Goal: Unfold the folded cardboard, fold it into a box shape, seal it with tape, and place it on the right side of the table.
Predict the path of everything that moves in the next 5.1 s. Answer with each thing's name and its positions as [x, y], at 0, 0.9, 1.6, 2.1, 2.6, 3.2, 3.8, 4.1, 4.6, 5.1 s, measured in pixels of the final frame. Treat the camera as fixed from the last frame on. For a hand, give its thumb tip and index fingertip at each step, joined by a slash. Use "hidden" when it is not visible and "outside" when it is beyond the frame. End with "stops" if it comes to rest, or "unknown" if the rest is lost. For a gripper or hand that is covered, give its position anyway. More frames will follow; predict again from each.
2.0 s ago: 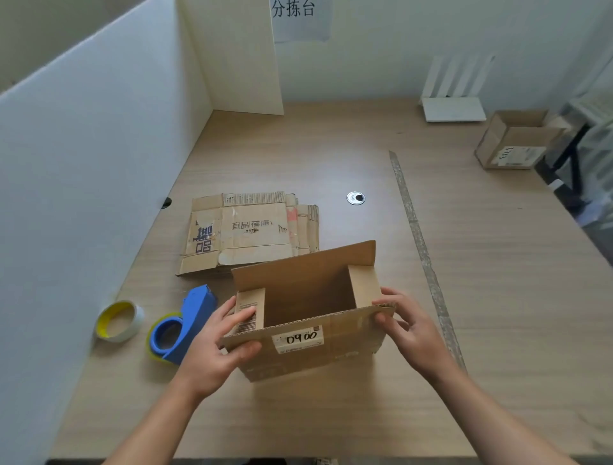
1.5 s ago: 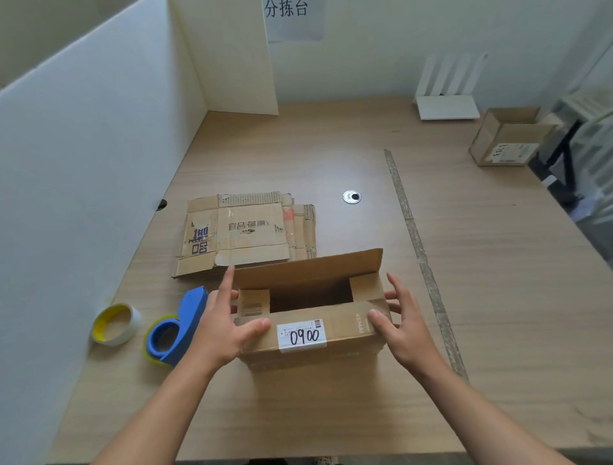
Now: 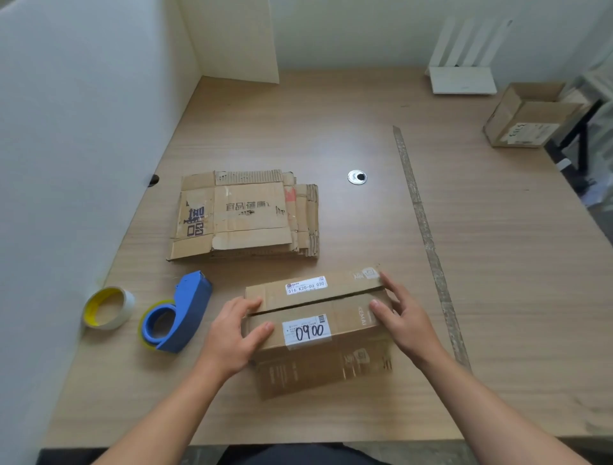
blue tape dispenser: [177, 314] [177, 314] [177, 314] [177, 314] [177, 304] [223, 291] [299, 314] [296, 308] [279, 300] [296, 302]
left hand: [272, 324]/[261, 302] [267, 318]/[255, 304] [257, 310]/[248, 294] [195, 318]/[175, 283] [200, 307]/[177, 275] [228, 319]/[241, 269] [283, 339]/[322, 302] [280, 332]/[316, 294] [277, 301]/[303, 267] [306, 297]/[325, 270]
right hand: [370, 301]/[377, 272] [372, 307]/[369, 279] [317, 319]/[317, 297] [310, 312]/[310, 286] [309, 310]/[312, 289] [314, 298]/[314, 278] [327, 291]/[317, 278] [332, 293]/[338, 303] [361, 283]/[361, 283] [381, 289]/[377, 292]

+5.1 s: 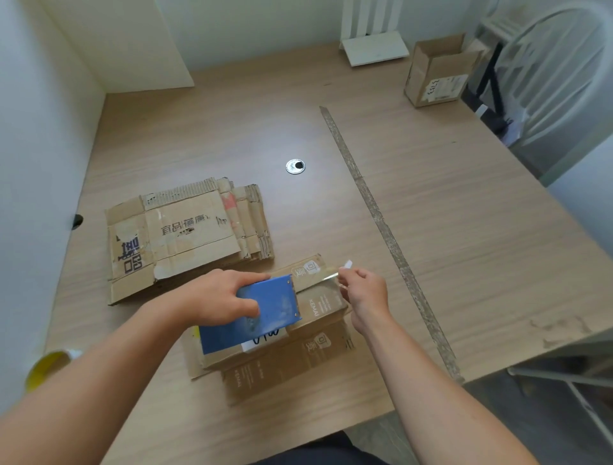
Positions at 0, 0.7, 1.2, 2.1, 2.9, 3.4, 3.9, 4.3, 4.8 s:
blue tape dispenser: [247, 314] [250, 310] [248, 313] [168, 335] [83, 375] [102, 368] [115, 368] [127, 366] [132, 365]
left hand: [260, 304]/[275, 271] [261, 302]/[278, 274] [258, 305]/[274, 274] [180, 331]/[215, 300] [106, 369]/[149, 333] [125, 363]/[165, 333] [139, 363]/[175, 328] [162, 351]/[181, 327] [169, 342]/[184, 320]
right hand: [338, 273]/[334, 278] [326, 279]/[343, 281] [316, 282]/[317, 259] [317, 281]/[311, 263] [318, 281]/[314, 262] [317, 282]/[312, 262] [269, 288]/[276, 257] [253, 303]/[270, 263] [253, 303]/[270, 263]

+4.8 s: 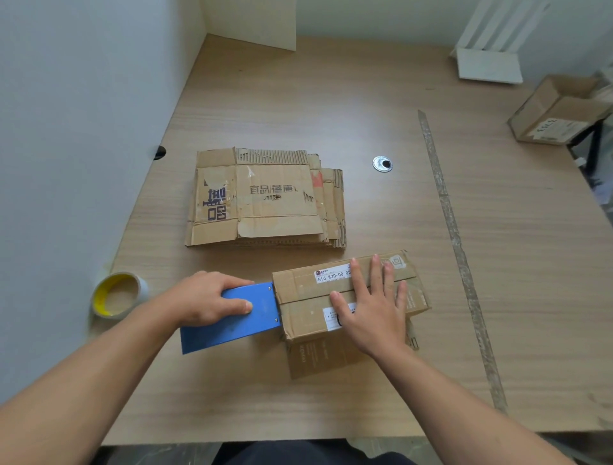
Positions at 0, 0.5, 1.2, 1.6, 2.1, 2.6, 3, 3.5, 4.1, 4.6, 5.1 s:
cardboard box labeled 0900: [347, 309] [350, 304] [367, 293] [371, 293] [397, 278] [390, 284] [402, 286] stops
blue tape dispenser: [230, 316] [229, 326] [223, 308] [238, 306] [269, 296] [292, 291] [303, 291] [334, 295] [307, 278] [319, 272] [322, 275]
left hand: [251, 302]/[263, 284] [243, 308]/[244, 282] [234, 286]/[226, 258] [248, 284]/[240, 255] [282, 279]/[273, 245] [303, 274]/[296, 239] [312, 282]/[308, 239] [335, 310]/[343, 258] [306, 290]/[309, 245] [319, 281]/[321, 236] [326, 279]/[321, 234]
right hand: [335, 290]/[357, 256] [334, 286]/[346, 253] [302, 315]/[313, 272] [309, 327]/[320, 297] [359, 315]/[347, 287] [379, 339]/[358, 313] [381, 350]/[368, 314] [382, 238]/[383, 213] [361, 229]/[371, 205] [366, 231]/[373, 198] [378, 311]/[377, 280]

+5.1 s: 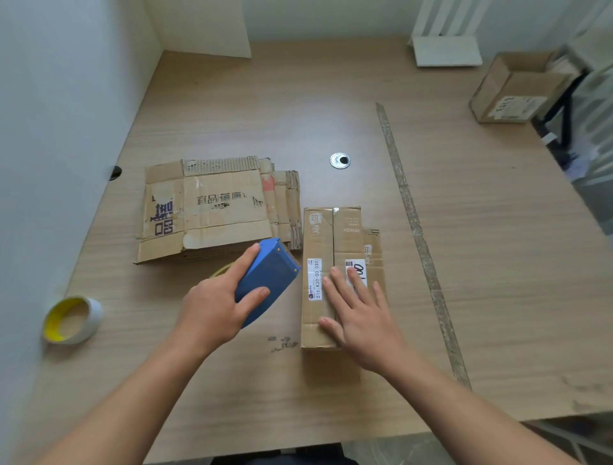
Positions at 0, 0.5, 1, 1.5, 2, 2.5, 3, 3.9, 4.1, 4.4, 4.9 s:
blue tape dispenser: [257, 281] [308, 242] [313, 205] [299, 201] [250, 258] [268, 323] [289, 352] [252, 348] [256, 346] [268, 341] [269, 340]
left hand: [262, 284]/[253, 239] [325, 254]/[333, 214] [326, 217]/[331, 180] [313, 208]/[317, 173] [259, 269]/[256, 217] [265, 348]/[274, 284] [282, 373]/[302, 305] [265, 344]/[283, 320] [269, 342]/[285, 322] [284, 337]/[294, 315] [286, 335]/[298, 313]
right hand: [322, 312]/[327, 279] [323, 337]/[332, 304] [326, 351]/[332, 311] [333, 349]/[329, 305] [332, 339]/[332, 288] [317, 300]/[307, 270] [338, 310]/[346, 324] [386, 315]/[394, 327] [382, 316]/[392, 330] [374, 317]/[379, 330] [380, 320]/[375, 333]

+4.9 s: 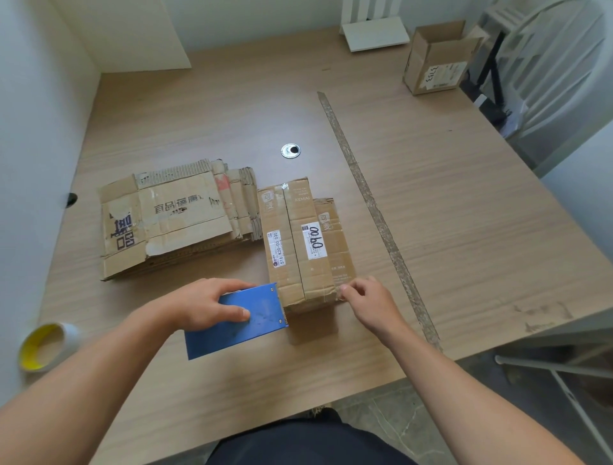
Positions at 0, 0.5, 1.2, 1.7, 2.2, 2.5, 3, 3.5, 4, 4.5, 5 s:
cardboard box labeled 0900: [299, 249] [299, 249] [299, 249] [299, 249] [299, 249] [299, 249] [294, 241] [304, 242] [314, 254] [352, 251] [358, 255]
blue tape dispenser: [236, 320] [237, 316] [239, 311] [204, 319] [235, 296] [240, 299] [235, 294] [219, 288] [218, 270] [224, 274] [225, 281]
left hand: [250, 312]/[262, 292] [253, 308]/[265, 288] [248, 306]/[258, 276] [214, 311]/[228, 282] [249, 281]/[250, 250] [252, 281]/[253, 262] [255, 282]/[250, 267] [225, 270]/[217, 239] [222, 254]/[212, 223] [227, 258]/[218, 226] [228, 268]/[217, 235]
right hand: [342, 286]/[340, 299] [326, 293]/[337, 300] [305, 288]/[294, 256] [304, 284]/[295, 255] [302, 284]/[296, 256] [287, 285]/[290, 261] [269, 288]/[286, 262] [296, 296]/[292, 246] [326, 302]/[312, 245] [374, 273]/[345, 234] [272, 269]/[298, 227]

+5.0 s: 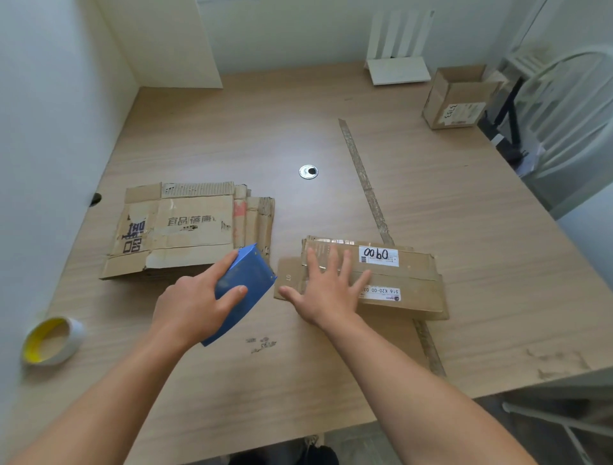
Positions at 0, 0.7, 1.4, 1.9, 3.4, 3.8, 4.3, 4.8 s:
cardboard box labeled 0900: [369, 279] [324, 273] [320, 272] [320, 272] [320, 272] [320, 272] [320, 272] [317, 261]
blue tape dispenser: [235, 292] [227, 300] [234, 300] [250, 300] [251, 326] [251, 325] [254, 321] [246, 319]
left hand: [239, 280]/[232, 246] [229, 292]/[225, 254] [235, 319]/[239, 272] [244, 316]/[255, 262] [270, 317]/[282, 294] [270, 318]/[281, 292] [273, 316]/[284, 290] [259, 316]/[277, 288]
right hand: [282, 285]/[311, 246] [317, 331]/[300, 290] [277, 279]/[276, 248] [302, 272]/[306, 283] [356, 318]/[356, 325] [346, 327]/[349, 333] [344, 324]/[332, 282] [317, 318]/[309, 287]

